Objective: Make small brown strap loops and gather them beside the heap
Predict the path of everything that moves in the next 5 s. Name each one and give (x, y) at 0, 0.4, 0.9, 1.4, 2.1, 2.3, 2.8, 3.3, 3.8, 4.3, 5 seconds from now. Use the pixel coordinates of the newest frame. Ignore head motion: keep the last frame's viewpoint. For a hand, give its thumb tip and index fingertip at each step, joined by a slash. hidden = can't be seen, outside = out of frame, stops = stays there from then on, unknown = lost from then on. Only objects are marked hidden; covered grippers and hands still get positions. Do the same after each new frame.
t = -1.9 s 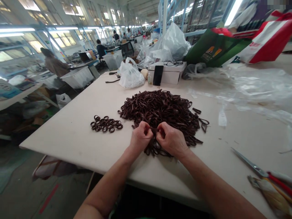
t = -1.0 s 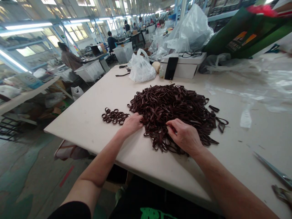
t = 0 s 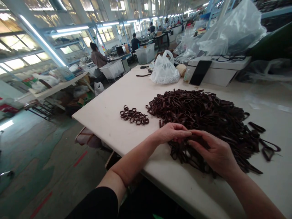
small brown strap loop: (188, 135) (196, 140) (191, 135) (194, 137) (144, 117) hidden hidden hidden hidden hidden hidden
small brown strap loop: hidden hidden hidden hidden hidden (162, 122) (176, 126) (200, 140) (196, 138) (192, 137) (166, 125)
left hand: (193, 134)/(188, 136) (199, 144)/(193, 142) (189, 133)/(187, 132) (188, 137)/(189, 135) (146, 116)/(145, 116) (160, 120)/(158, 120) (173, 121)/(171, 121) (194, 141)/(194, 139) (192, 141)/(190, 139) (187, 136)/(187, 136) (159, 124)/(160, 122)
right hand: (190, 141)/(188, 132) (195, 138)/(193, 134) (194, 140)/(194, 139) (199, 140)/(197, 137) (197, 137)/(194, 133) (196, 137)/(193, 134) (195, 136)/(191, 133) (196, 137)/(192, 134) (197, 139)/(195, 138) (196, 141)/(195, 142) (192, 139)/(191, 133)

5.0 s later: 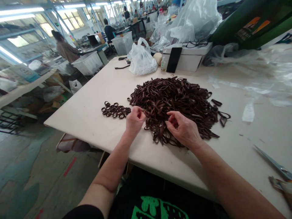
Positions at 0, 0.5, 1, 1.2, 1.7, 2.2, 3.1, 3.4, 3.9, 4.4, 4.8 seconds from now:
small brown strap loop: (145, 113) (125, 123) stops
small brown strap loop: hidden (146, 126) (161, 122) (169, 119) (170, 122) (165, 121) (145, 111) (119, 110) hidden hidden hidden
small brown strap loop: hidden hidden hidden hidden hidden hidden hidden hidden (145, 116) (144, 118) (167, 119)
left hand: (140, 113)/(140, 112) (147, 128)/(146, 128) (159, 126)/(153, 127) (170, 123)/(162, 122) (171, 127)/(167, 125) (162, 119)/(161, 119) (143, 112)/(143, 110) (123, 111)/(122, 111) (145, 117)/(143, 119) (145, 114)/(144, 117) (167, 121)/(161, 124)
right hand: (168, 122)/(167, 116) (171, 120)/(168, 119) (168, 124)/(162, 118) (173, 120)/(167, 115) (174, 122)/(170, 121) (172, 124)/(172, 125) (171, 118)/(172, 116) (173, 117)/(171, 116) (171, 119)/(169, 119) (172, 118)/(169, 115) (171, 120)/(166, 115)

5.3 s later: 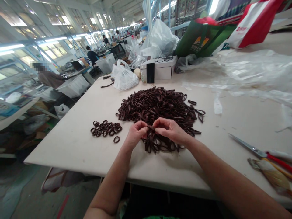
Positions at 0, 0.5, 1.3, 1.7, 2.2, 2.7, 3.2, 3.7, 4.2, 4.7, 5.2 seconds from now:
small brown strap loop: (150, 128) (151, 132) (154, 129) (131, 125) hidden hidden hidden hidden hidden hidden hidden
small brown strap loop: hidden hidden hidden hidden (138, 134) (153, 126) (152, 126) (154, 127) (155, 127) (120, 126) hidden
left hand: (150, 128)/(147, 129) (150, 130)/(149, 131) (150, 129)/(149, 129) (127, 126)/(127, 125) (137, 134)/(134, 137) (157, 127)/(152, 130) (151, 127)/(150, 126) (153, 129)/(154, 128) (150, 127)/(150, 127) (121, 128)/(119, 128) (139, 136)/(136, 137)
right hand: (156, 130)/(155, 130) (156, 136)/(154, 135) (159, 129)/(157, 128) (156, 130)/(153, 126) (157, 127)/(154, 126) (156, 126)/(151, 123) (156, 128)/(155, 127) (156, 129)/(156, 130) (158, 127)/(157, 126) (156, 127)/(155, 126) (156, 127)/(153, 127)

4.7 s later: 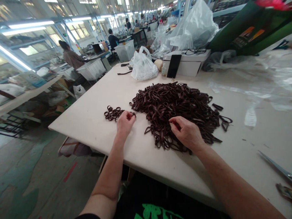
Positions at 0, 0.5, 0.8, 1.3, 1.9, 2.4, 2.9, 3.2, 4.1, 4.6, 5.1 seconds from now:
bunch of small brown loops: (116, 114) (116, 114) (116, 114) (116, 114) (116, 114) (116, 114) (116, 114) (116, 114) (116, 115) (106, 115) (108, 114)
small brown strap loop: (148, 130) (147, 127) (173, 120) (174, 120) (170, 123) (172, 123) (173, 123) (161, 116) (134, 113) hidden hidden
left hand: (133, 117)/(132, 117) (150, 129)/(148, 129) (171, 122)/(170, 120) (175, 123)/(173, 123) (169, 120)/(167, 120) (172, 123)/(169, 122) (168, 123)/(167, 122) (154, 117)/(155, 114) (134, 117)/(136, 116) (120, 111)/(121, 108) (132, 105)/(133, 103)
right hand: (172, 124)/(170, 123) (171, 125)/(168, 123) (173, 121)/(170, 117) (175, 120)/(174, 118) (173, 124)/(173, 122) (176, 123)/(176, 122) (178, 123)/(176, 121) (175, 122)/(176, 117) (175, 122)/(172, 122) stops

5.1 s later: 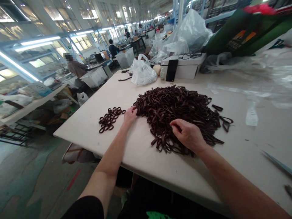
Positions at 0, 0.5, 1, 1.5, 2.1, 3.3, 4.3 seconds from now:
red and yellow handled scissors: (280, 166) (280, 166) (280, 166) (280, 166) outside hidden outside
small brown strap loop: hidden (157, 110) (172, 113) (172, 116) (179, 124) outside outside
left hand: (134, 110)/(135, 108) (156, 110)/(156, 106) (167, 109)/(165, 110) (169, 110)/(167, 114) (181, 122)/(179, 121) outside outside
right hand: (175, 126)/(171, 126) (177, 126)/(173, 125) (177, 123)/(177, 111) (179, 121)/(175, 117) outside unknown

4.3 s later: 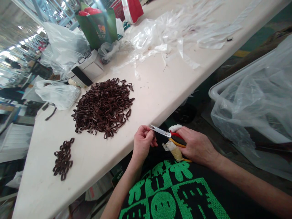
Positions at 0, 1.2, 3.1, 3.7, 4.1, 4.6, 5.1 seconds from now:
red and yellow handled scissors: (173, 137) (171, 87) (166, 87) stops
small brown strap loop: (151, 131) (151, 146) (104, 118) (107, 115) (107, 114) (104, 116) (69, 144)
left hand: (154, 130)/(151, 131) (152, 144)/(150, 144) (99, 116)/(102, 118) (108, 118)/(108, 119) (106, 117)/(105, 118) (102, 118)/(101, 119) (73, 141)/(72, 142)
right hand: (171, 143)/(171, 135) (175, 90)/(172, 91) (109, 118)/(106, 118) (112, 113)/(110, 114) (110, 112)/(109, 112) (105, 117)/(107, 115) (107, 114)/(107, 115)

